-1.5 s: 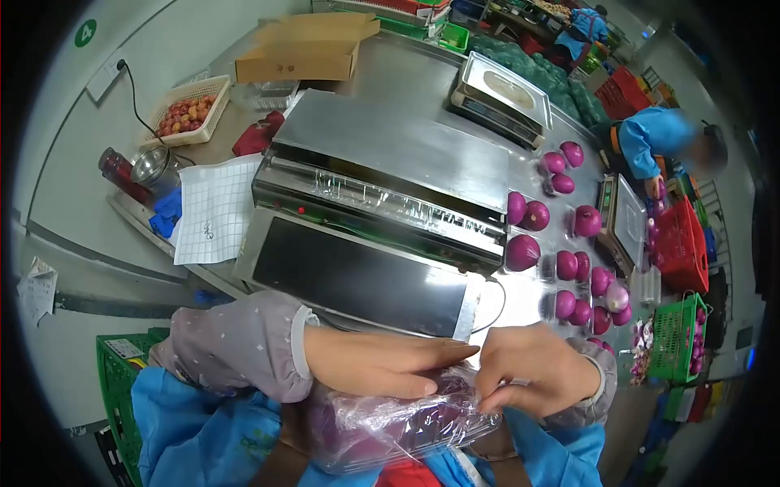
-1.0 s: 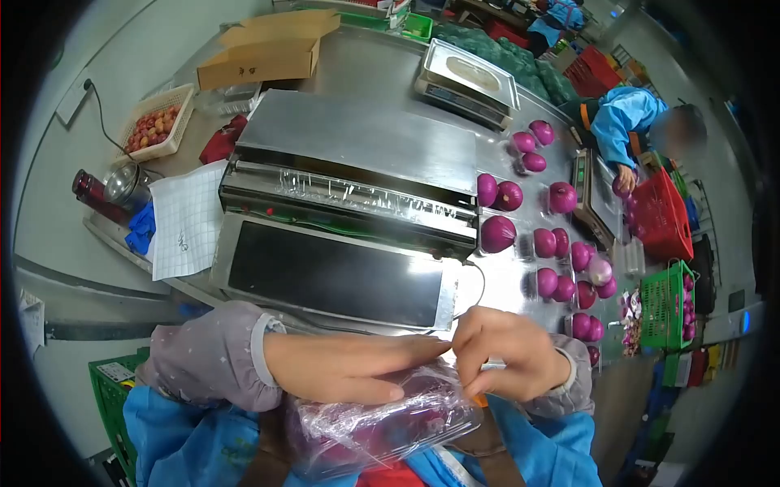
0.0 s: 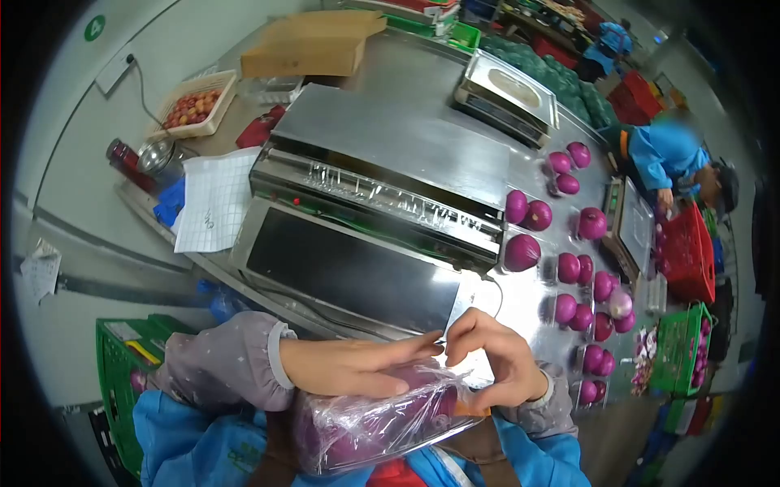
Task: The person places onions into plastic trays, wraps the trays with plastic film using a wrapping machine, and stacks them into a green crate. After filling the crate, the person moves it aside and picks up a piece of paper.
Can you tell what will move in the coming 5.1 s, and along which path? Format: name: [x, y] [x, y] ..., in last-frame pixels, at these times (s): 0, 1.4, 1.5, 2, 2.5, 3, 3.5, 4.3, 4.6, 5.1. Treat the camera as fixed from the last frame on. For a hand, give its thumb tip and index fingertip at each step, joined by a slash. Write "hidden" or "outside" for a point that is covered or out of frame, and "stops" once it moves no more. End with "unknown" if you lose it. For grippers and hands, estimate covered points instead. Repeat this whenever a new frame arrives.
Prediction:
clear tray of two red onions: [380, 416] [133, 448] [140, 442] [192, 445] hidden hidden hidden hidden hidden hidden
clear tray of two red onions: [573, 312] [573, 312] [573, 312] [573, 312] [573, 312] [573, 312] [538, 333] [516, 216] [417, 144] [413, 130]
left hand: [405, 387]/[437, 334] [140, 453]/[141, 437] [152, 453]/[152, 440] [157, 480]/[155, 472] [132, 420]/[131, 412] [416, 400]/[421, 393] [503, 350]/[493, 324] [474, 207]/[484, 175] [377, 137]/[392, 124] [315, 168]/[336, 160]
right hand: [466, 403]/[461, 366] [117, 412]/[125, 407] [120, 412]/[129, 414] [178, 425]/[188, 423] [168, 434]/[162, 422] [551, 351]/[553, 342] [526, 358]/[530, 350] [557, 247]/[549, 238] [461, 164]/[456, 161] [480, 223]/[472, 213]

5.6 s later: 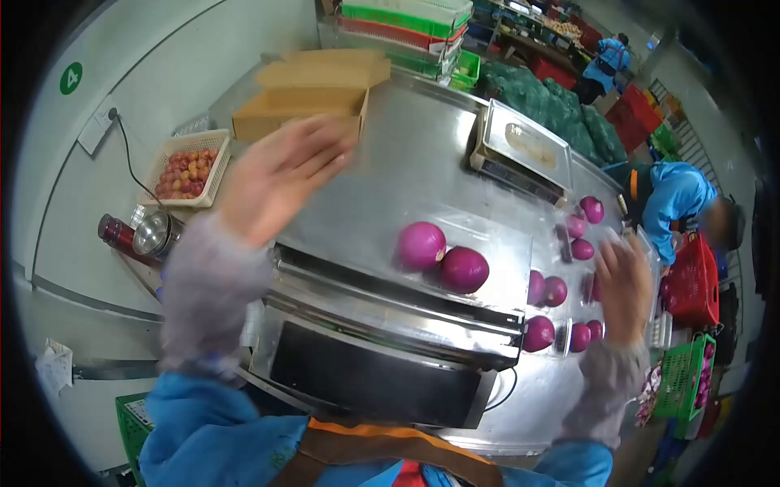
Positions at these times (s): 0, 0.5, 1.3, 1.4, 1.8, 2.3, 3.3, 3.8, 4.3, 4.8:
clear tray of two red onions: [442, 258] [444, 260] [396, 406] [394, 408] [386, 425] [387, 439] outside outside outside hidden
plastic cling film: [427, 278] [439, 287] [395, 376] [392, 377] [408, 321] stops
left hand: [305, 139]/[339, 141] [417, 223]/[408, 232] [352, 390]/[332, 397] [339, 394]/[327, 398] [297, 380]/[296, 394] [371, 395]/[368, 388] outside/[277, 471] outside/[197, 485] outside/[199, 484] outside/[257, 478]
right hand: [619, 246]/[605, 242] [484, 248]/[473, 257] [449, 396]/[448, 405] [456, 396]/[450, 402] [475, 407]/[471, 417] [413, 411]/[408, 418] [355, 475]/[347, 449] [177, 476]/[183, 472] [202, 483]/[195, 468] [508, 458]/[515, 445]

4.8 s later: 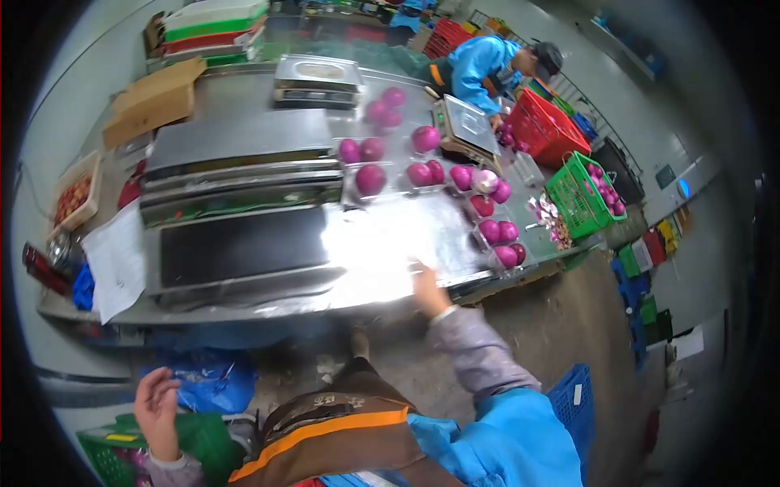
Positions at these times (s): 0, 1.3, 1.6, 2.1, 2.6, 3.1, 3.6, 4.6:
clear tray with one purple and one dark red onion: [509, 256] [323, 145] [253, 126] [251, 129] [251, 129] [251, 129] [253, 130] [256, 242]
plastic cling film: [238, 175] [238, 175] [238, 175] [238, 175] [246, 170] [229, 138] [257, 156] [234, 210]
left hand: [177, 397]/[163, 374] [288, 151]/[289, 122] [224, 133]/[229, 112] [196, 145]/[210, 133] [192, 182]/[207, 166] [156, 157]/[168, 163] [236, 120]/[237, 121] [216, 242]/[207, 260]
right hand: [406, 274]/[403, 259] [368, 152]/[357, 147] [290, 130]/[286, 128] [320, 131]/[317, 129] [317, 158]/[306, 149] [342, 127]/[348, 133] [285, 115]/[286, 119] [296, 213]/[305, 232]

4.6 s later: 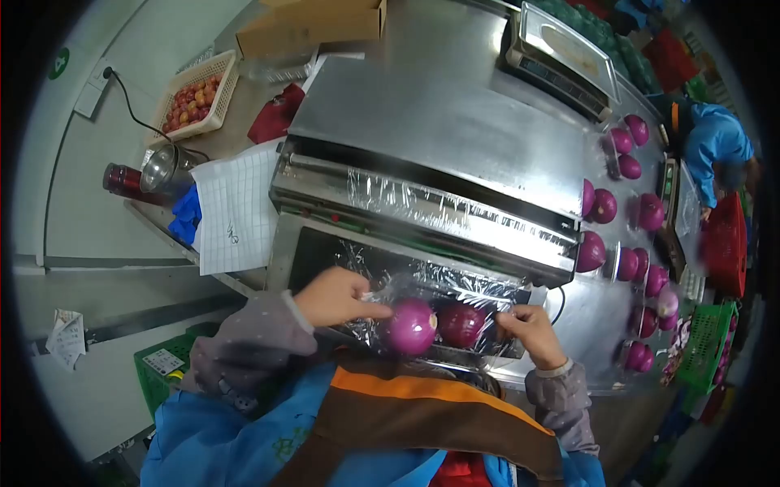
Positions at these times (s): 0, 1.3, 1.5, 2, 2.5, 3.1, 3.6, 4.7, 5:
clear tray of two red onions: hidden hidden hidden [218, 477] [229, 455] [241, 428] stops
clear tray with one purple and one dark red onion: [436, 326] [431, 451] [393, 454] [340, 422] [198, 441] [236, 400] stops
plastic cling film: [427, 282] [432, 232] [432, 232] hidden hidden hidden hidden hidden hidden
red and yellow handled scissors: hidden hidden hidden hidden hidden hidden hidden [263, 252] [298, 216]
left hand: [382, 299]/[361, 313] [452, 441]/[500, 417] [437, 433]/[469, 413] [281, 437]/[310, 413] [227, 451]/[203, 430] [243, 432]/[215, 414] [217, 449]/[206, 435] [234, 436]/[227, 432] [239, 437]/[231, 430]
right hand: [502, 312]/[499, 332] [448, 396]/[445, 340] outside/[357, 439] [350, 445]/[331, 385] [176, 444]/[182, 433] [226, 411]/[225, 394] [226, 241]/[222, 215] [284, 282]/[283, 273] [305, 224]/[309, 219]

